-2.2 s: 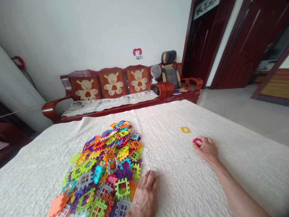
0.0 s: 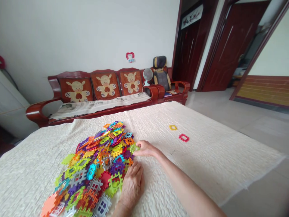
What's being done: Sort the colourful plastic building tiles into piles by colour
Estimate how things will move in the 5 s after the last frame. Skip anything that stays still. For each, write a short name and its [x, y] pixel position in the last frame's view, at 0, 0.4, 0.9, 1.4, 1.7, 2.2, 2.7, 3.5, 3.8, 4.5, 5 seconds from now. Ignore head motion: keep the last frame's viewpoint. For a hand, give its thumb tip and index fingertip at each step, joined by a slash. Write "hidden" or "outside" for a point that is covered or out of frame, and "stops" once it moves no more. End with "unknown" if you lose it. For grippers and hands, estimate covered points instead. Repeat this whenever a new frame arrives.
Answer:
lime green window tile: [134, 148] [161, 130] stops
heap of colourful tiles: [96, 168] [96, 168] [96, 168] [96, 168] [96, 168] [96, 168] [96, 168] [96, 168] [96, 168] [96, 168] [96, 157]
left hand: [140, 173]/[145, 169] [140, 174]/[146, 168] [141, 174]/[146, 169] [141, 174]/[146, 171] [141, 174]/[145, 170] [141, 173]/[146, 169] [142, 165]/[144, 168] [140, 165]/[143, 163] [140, 166]/[143, 164] [141, 157]/[141, 153] [140, 153]/[141, 147]
right hand: [135, 153]/[138, 150] [161, 133]/[163, 131] [161, 133]/[162, 131] [160, 134]/[159, 131] [143, 143]/[142, 144] [138, 147]/[140, 146] [139, 146]/[141, 146] [139, 146]/[139, 147] [141, 145]/[139, 146] [142, 145]/[139, 140] [144, 142]/[141, 138]

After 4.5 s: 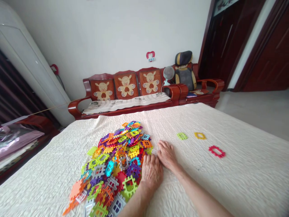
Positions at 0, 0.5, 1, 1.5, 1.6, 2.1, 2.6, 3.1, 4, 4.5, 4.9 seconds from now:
red frame tile: hidden hidden hidden hidden hidden hidden hidden hidden [143, 142] [167, 141] [167, 141]
heap of colourful tiles: [115, 166] [115, 154] [116, 153] [111, 154] [112, 155] [115, 154] [116, 153] [114, 153] [129, 138] stops
left hand: [159, 165]/[159, 160] [158, 159]/[159, 153] [158, 159]/[159, 156] [149, 172]/[151, 165] [137, 186]/[139, 168] [119, 181]/[118, 160] [117, 179]/[128, 161] [138, 164]/[143, 156] [146, 155]/[149, 148] stops
right hand: [160, 150]/[157, 145] [163, 148]/[159, 143] [162, 145]/[160, 145] [162, 145]/[158, 142] [159, 147]/[155, 142] [145, 158]/[145, 143] [143, 157]/[144, 141] [144, 152]/[144, 140] [145, 140]/[141, 140] [168, 139]/[167, 136] [184, 135]/[192, 130]

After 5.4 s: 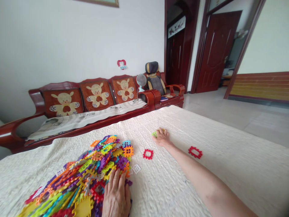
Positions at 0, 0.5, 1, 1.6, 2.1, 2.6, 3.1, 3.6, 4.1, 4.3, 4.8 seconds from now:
red frame tile: [195, 153] [182, 143] [173, 135] [161, 133] [161, 134] [163, 133] [163, 133] [164, 133] [177, 134] stops
red frame tile: [148, 154] [148, 154] [148, 154] [148, 154] [148, 154] [148, 154] [154, 139] [164, 132] [177, 133] stops
left hand: [124, 185]/[126, 173] [125, 184]/[125, 174] [125, 184]/[125, 173] [125, 170]/[124, 161] [139, 171]/[138, 164] stops
right hand: [153, 136]/[156, 131] [174, 148]/[173, 137] [173, 138]/[172, 137] [159, 136]/[158, 131] [161, 136]/[159, 133] [161, 136]/[159, 130] [153, 142]/[152, 137] [163, 134]/[164, 131] [174, 135]/[177, 132] [174, 135]/[177, 132] [160, 138]/[159, 133]

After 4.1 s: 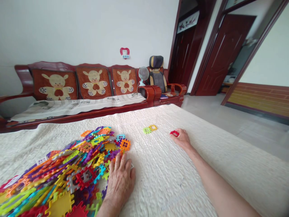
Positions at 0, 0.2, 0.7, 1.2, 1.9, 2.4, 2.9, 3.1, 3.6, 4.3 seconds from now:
orange window tile: [125, 145] [125, 145] [125, 145] [124, 144] [153, 141] [153, 141] [153, 141] [153, 141] [153, 139] [151, 141]
left hand: [131, 167]/[131, 162] [131, 168]/[131, 162] [131, 169]/[131, 162] [131, 168]/[130, 161] [131, 168]/[130, 162] [131, 168]/[130, 163] [131, 167]/[130, 162] [130, 167]/[130, 163] [130, 169]/[130, 161] [143, 180]/[143, 185]
right hand: [171, 135]/[175, 131] [171, 135]/[174, 132] [157, 136]/[157, 131] [126, 149]/[125, 139] [155, 144]/[150, 137] [154, 129]/[153, 131] [148, 130]/[149, 128] [144, 132]/[145, 130] [151, 142]/[153, 140] [133, 144]/[129, 142]

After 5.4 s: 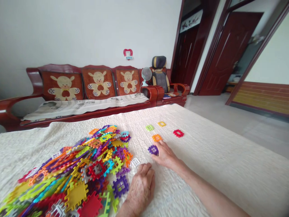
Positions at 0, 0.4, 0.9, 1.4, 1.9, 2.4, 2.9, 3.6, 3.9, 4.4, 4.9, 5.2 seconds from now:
purple window tile: [153, 149] [152, 146] [142, 123] stops
purple frame tile: hidden hidden [123, 140] [123, 140] [123, 140] [123, 140] [120, 143] [128, 139] [131, 140] [138, 125] [142, 120] [141, 120]
right hand: [152, 154]/[153, 146] [152, 150]/[152, 145] [142, 126]/[142, 124] [140, 123]/[139, 122] [115, 138]/[116, 133] [121, 135]/[121, 130] [128, 143]/[123, 143] [129, 134]/[129, 139] [131, 138]/[133, 135] [140, 129]/[136, 122] [145, 124]/[140, 119] [145, 124]/[140, 120]

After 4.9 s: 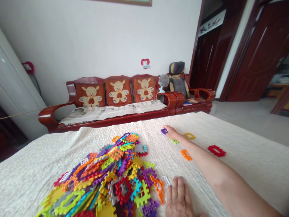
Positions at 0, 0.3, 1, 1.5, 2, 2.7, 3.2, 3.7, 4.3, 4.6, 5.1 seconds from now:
solid yellow tile: [138, 161] [138, 161] [138, 161] [138, 161] [139, 162] [162, 158] [160, 159] [190, 135] [190, 135] [189, 136] [195, 139]
left hand: outside/[187, 182] outside/[186, 182] [209, 216]/[185, 180] [208, 214]/[187, 180] [209, 213]/[188, 178] [206, 215]/[184, 181] [203, 215]/[184, 181] [198, 214]/[184, 183] [199, 214]/[184, 183] [200, 214]/[184, 183] outside/[198, 199]
right hand: [168, 134]/[162, 129] [169, 134]/[162, 130] [148, 155]/[142, 147] [146, 157]/[140, 152] [140, 168]/[134, 160] [170, 162]/[159, 151] [164, 164]/[163, 159] [191, 138]/[194, 134] [190, 138]/[194, 135] [194, 136]/[196, 133] [180, 152]/[177, 150]

